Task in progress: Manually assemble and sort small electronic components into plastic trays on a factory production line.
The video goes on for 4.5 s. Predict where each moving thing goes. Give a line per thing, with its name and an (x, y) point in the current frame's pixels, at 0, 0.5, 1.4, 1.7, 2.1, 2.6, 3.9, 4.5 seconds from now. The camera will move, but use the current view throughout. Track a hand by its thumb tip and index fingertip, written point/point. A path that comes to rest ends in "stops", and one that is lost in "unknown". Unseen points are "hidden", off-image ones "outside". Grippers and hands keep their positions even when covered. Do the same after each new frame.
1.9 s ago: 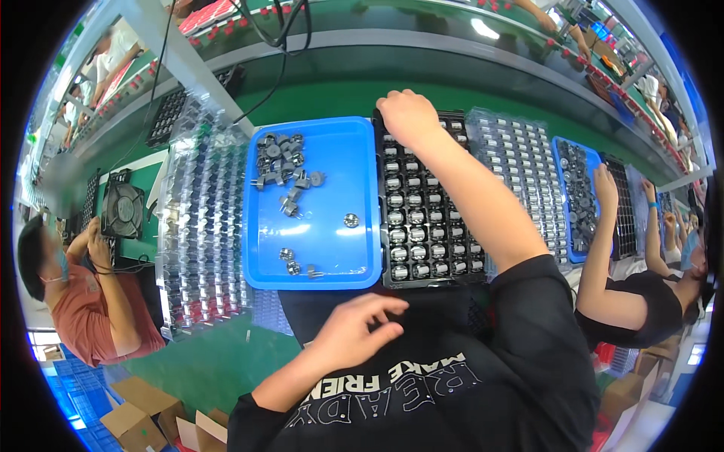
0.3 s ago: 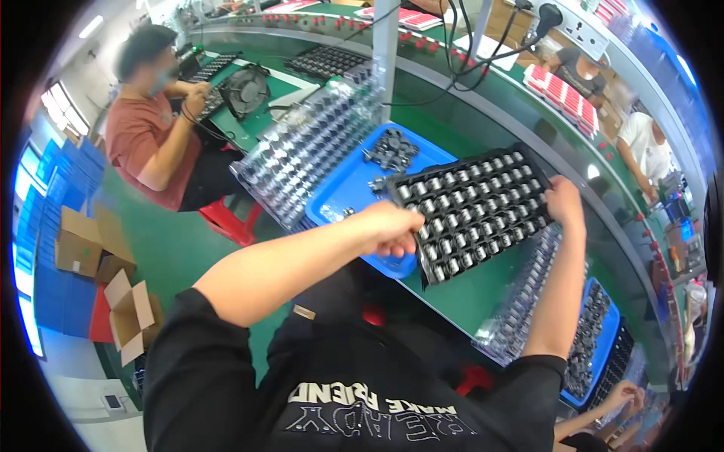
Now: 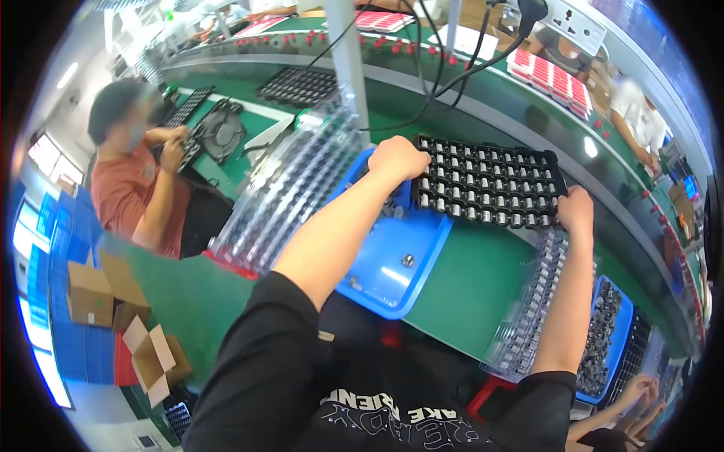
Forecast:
black tray filled with components: (489, 183) (484, 169) (474, 139) (400, 114) stops
black plastic compartment tray: hidden hidden outside outside outside outside (473, 295) (478, 273)
left hand: (424, 159)/(407, 161) (434, 125)/(424, 124) (535, 200)/(540, 186) (490, 243)/(515, 234) (442, 275)/(464, 266) outside (409, 367)/(430, 330) (420, 347)/(436, 335)
right hand: (564, 198)/(567, 194) (534, 190)/(539, 194) (420, 439)/(427, 436) outside outside outside (515, 353)/(507, 330) (523, 344)/(534, 327)

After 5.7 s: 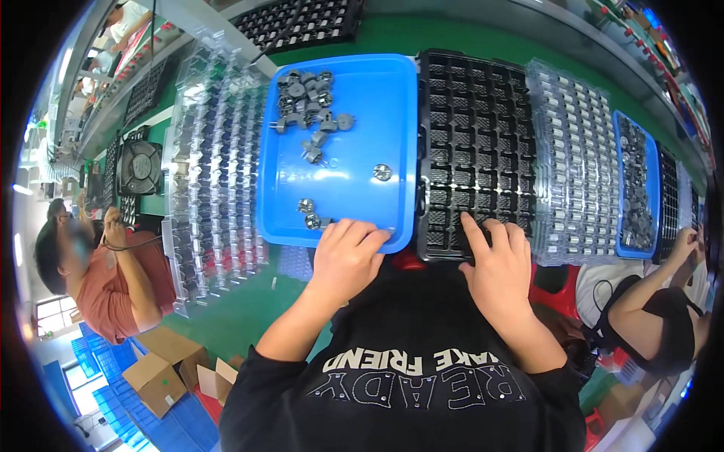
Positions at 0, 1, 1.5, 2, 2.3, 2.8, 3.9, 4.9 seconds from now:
gray pronged plug base: (326, 224) (326, 224) (327, 203) (329, 185) (373, 180) (388, 227) (400, 208) hidden
small silver cylinder: hidden hidden (581, 177) (571, 175) (458, 215) (431, 225) (408, 208) (455, 63)
gray pronged plug base: (382, 173) (382, 173) (382, 173) (382, 173) (382, 173) (382, 173) (382, 173) (357, 179)
left hand: (377, 252)/(385, 238) (241, 157)/(215, 138) (355, 219)/(343, 199) (343, 192)/(343, 176) (379, 193)/(385, 151) (367, 212)/(409, 208) (398, 216)/(395, 188) (356, 176)/(368, 160)
right hand: (471, 267)/(469, 217) (566, 164)/(572, 164) (565, 172)/(567, 170) (564, 182)/(565, 172) (462, 223)/(460, 203) (419, 245)/(432, 213) (423, 212)/(430, 204) (548, 136)/(563, 127)

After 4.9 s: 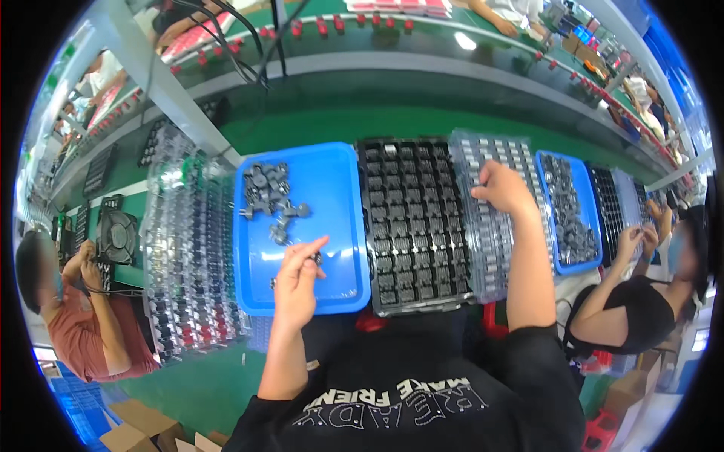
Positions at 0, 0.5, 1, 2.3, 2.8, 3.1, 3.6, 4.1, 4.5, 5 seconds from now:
gray pronged plug base: (315, 259) (329, 263) (321, 266) (383, 177) hidden hidden hidden hidden hidden hidden
small silver cylinder: hidden hidden (482, 176) (390, 174) (389, 164) stops
gray pronged plug base: hidden hidden hidden hidden (275, 237) (261, 229) (311, 248) (332, 253) (360, 273) (359, 279)
small silver cylinder: hidden hidden hidden hidden hidden hidden hidden (479, 202) (376, 279) (368, 280)
left hand: (314, 257)/(322, 242) (334, 269)/(330, 248) (317, 275)/(319, 247) (290, 231)/(275, 213) (262, 237)/(264, 216) (256, 227)/(263, 215) (311, 250)/(318, 225) (318, 250)/(334, 230) (351, 281)/(358, 245) (361, 291)/(359, 251)
right hand: (475, 194)/(488, 182) (483, 185)/(491, 183) (480, 188)/(477, 181) (394, 179)/(397, 176) (417, 172)/(416, 154) (487, 207)/(496, 196) (487, 202)/(494, 199) (479, 207)/(478, 201) (373, 291)/(379, 266) (364, 295)/(372, 271)

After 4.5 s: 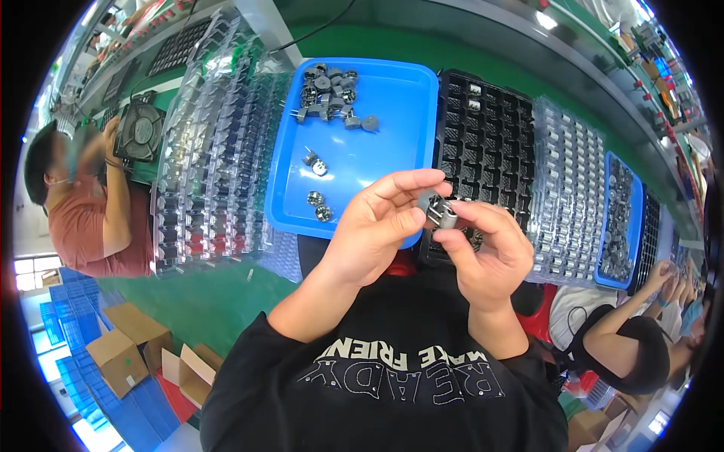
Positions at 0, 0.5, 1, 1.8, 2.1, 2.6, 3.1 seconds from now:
gray pronged plug base: (431, 206) (426, 213) (488, 116) hidden hidden hidden hidden
small silver cylinder: (448, 218) (437, 217) (497, 119) (495, 96) stops
gray pronged plug base: (317, 165) (317, 165) (306, 161) (304, 146) (304, 149) (371, 183) (405, 207)
small silver cylinder: hidden hidden hidden hidden hidden (523, 166) (417, 209)
left hand: (421, 212)/(435, 174) (426, 228)/(434, 181) (315, 163)/(304, 142) (316, 148)/(308, 138) (321, 153)/(309, 139) (357, 187)/(368, 159) (398, 214)/(403, 186)
right hand: (438, 232)/(455, 205) (425, 233)/(445, 208) (499, 122)/(503, 119) (547, 148)/(557, 146) (551, 153)/(555, 152) (529, 167)/(527, 156) (406, 224)/(425, 198)

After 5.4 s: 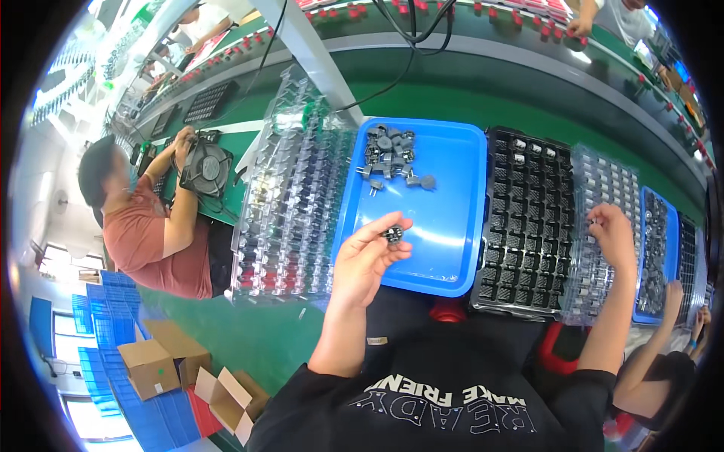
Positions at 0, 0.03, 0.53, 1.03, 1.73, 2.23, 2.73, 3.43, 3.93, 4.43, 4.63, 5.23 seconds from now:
gray pronged plug base: (393, 234) (393, 233) (422, 228) (429, 253) (454, 264) (540, 167) hidden hidden hidden hidden hidden hidden
small silver cylinder: (592, 220) (592, 220) (473, 259) (436, 262) (460, 264) (546, 168) (532, 163) stops
gray pronged plug base: hidden hidden hidden hidden (376, 260) (374, 247) (381, 241) (393, 232) (449, 235) (460, 248) (463, 255) hidden
small silver cylinder: hidden hidden hidden hidden hidden hidden hidden hidden (513, 247) (474, 250) (475, 257) hidden
left hand: (382, 237)/(393, 212) (383, 238)/(394, 212) (408, 229)/(419, 200) (416, 245)/(438, 237) (454, 277)/(452, 254) (381, 255)/(375, 240) (382, 240)/(388, 238) (389, 238)/(392, 215) (437, 236)/(443, 216) (453, 256)/(460, 222) (458, 268)/(463, 231) (427, 195)/(429, 168)
right hand: (595, 224)/(595, 218) (594, 223)/(594, 217) (474, 268)/(473, 252) (432, 275)/(439, 255) (463, 275)/(472, 266) (548, 170)/(552, 167) (547, 158)/(550, 153) (582, 177)/(583, 172) (517, 249)/(516, 235) (459, 267)/(476, 240) (463, 270)/(477, 245) (566, 155)/(570, 154)

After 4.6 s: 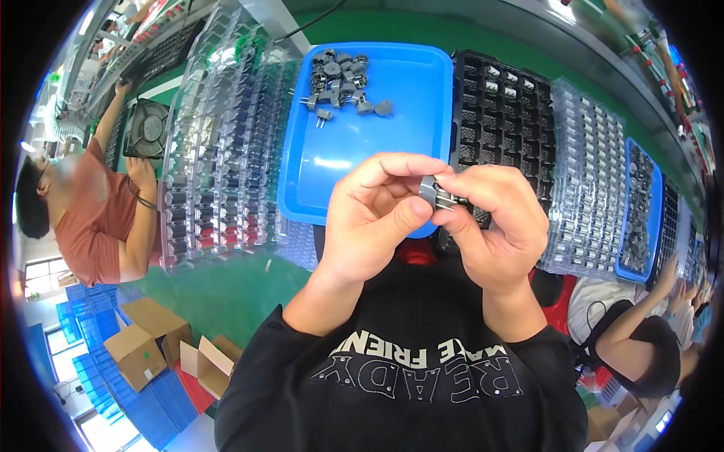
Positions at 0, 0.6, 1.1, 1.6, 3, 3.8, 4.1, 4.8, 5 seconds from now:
small silver cylinder: (446, 193) hidden hidden (542, 97) (542, 97) (542, 97) (542, 97) hidden hidden
gray pronged plug base: hidden hidden (429, 155) (441, 219) (409, 194) (411, 204) (412, 197) hidden hidden
small silver cylinder: hidden hidden hidden hidden (440, 206) (424, 209) (424, 204) hidden hidden
gray pronged plug base: hidden hidden hidden (390, 137) (390, 137) (390, 137) (390, 137) (394, 134) (368, 145)
left hand: (424, 208)/(428, 162) (386, 126)/(388, 95) (423, 173)/(431, 152) (446, 233)/(457, 211) (392, 208)/(399, 159) (410, 224)/(410, 177) (414, 220)/(410, 173) (392, 154)/(392, 134) (375, 155)/(374, 135)
right hand: (430, 210)/(447, 179) (549, 91)/(553, 90) (540, 89)/(540, 90) (574, 136)/(587, 138) (432, 222)/(446, 191) (412, 220)/(423, 194) (419, 219)/(437, 207) (473, 71)/(474, 67) (471, 98)/(476, 81)

